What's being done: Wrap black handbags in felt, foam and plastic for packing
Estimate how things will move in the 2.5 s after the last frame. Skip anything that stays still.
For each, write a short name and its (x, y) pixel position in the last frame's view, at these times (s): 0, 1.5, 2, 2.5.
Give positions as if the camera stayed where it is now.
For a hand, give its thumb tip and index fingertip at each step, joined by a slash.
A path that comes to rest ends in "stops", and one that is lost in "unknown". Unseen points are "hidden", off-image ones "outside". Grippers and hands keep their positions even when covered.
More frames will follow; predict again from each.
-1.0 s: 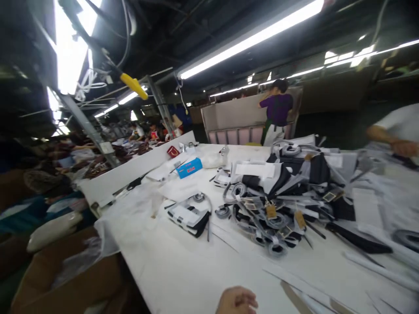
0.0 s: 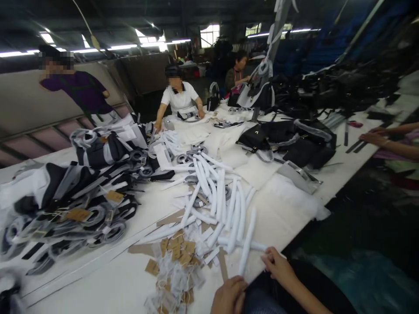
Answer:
bunch of white foam tubes: (224, 208) (221, 197) stops
right hand: (263, 256)/(262, 256) (262, 182)/(258, 180) (268, 146)/(269, 148) unknown

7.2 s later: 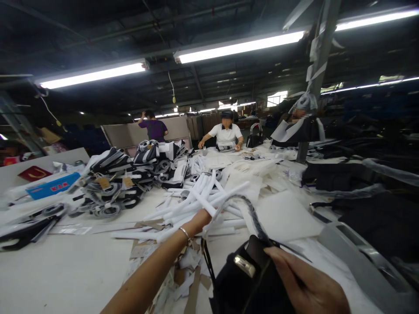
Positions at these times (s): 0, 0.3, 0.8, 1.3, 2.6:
black handbag with gold clasp: (252, 283) outside outside outside outside
left hand: (221, 218)/(220, 213) (198, 235)/(200, 233) outside/(212, 305) outside outside
right hand: (269, 254)/(261, 247) (249, 238)/(244, 229) (317, 297)/(305, 274) outside outside

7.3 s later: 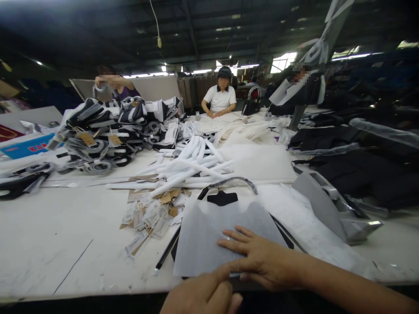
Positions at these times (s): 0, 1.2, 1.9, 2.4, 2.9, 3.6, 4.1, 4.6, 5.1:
black handbag with gold clasp: (226, 237) (226, 237) (226, 237) (226, 237) (226, 237) (227, 236) (231, 244) (230, 244) (235, 236)
white felt sheet: (224, 237) (229, 238) (229, 232) (229, 235) (226, 215) (225, 217) (228, 224) (229, 240) (233, 239)
right hand: (244, 282)/(220, 272) (241, 247)/(227, 243) (246, 240)/(232, 243) (242, 237)/(228, 217) (238, 221)/(236, 209) (241, 206)/(232, 204) (237, 230)/(231, 215) (239, 242)/(230, 218) (218, 190)/(217, 194)

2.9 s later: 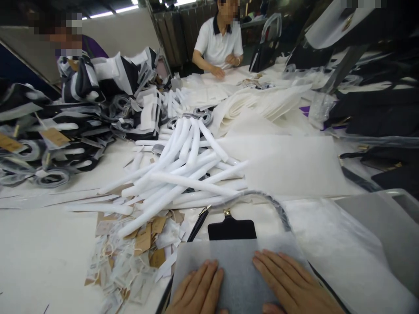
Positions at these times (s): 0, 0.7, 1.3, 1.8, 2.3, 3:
black handbag with gold clasp: (237, 275) (240, 295) (246, 307) (244, 298) (252, 289) (240, 295)
white felt sheet: (239, 279) (240, 304) (246, 312) outside outside outside
left hand: (226, 311)/(223, 275) (225, 280)/(221, 269) outside/(235, 288) outside outside outside
right hand: (263, 300)/(255, 264) (268, 272)/(250, 259) outside/(250, 288) outside/(248, 290) (225, 239)/(222, 236) outside

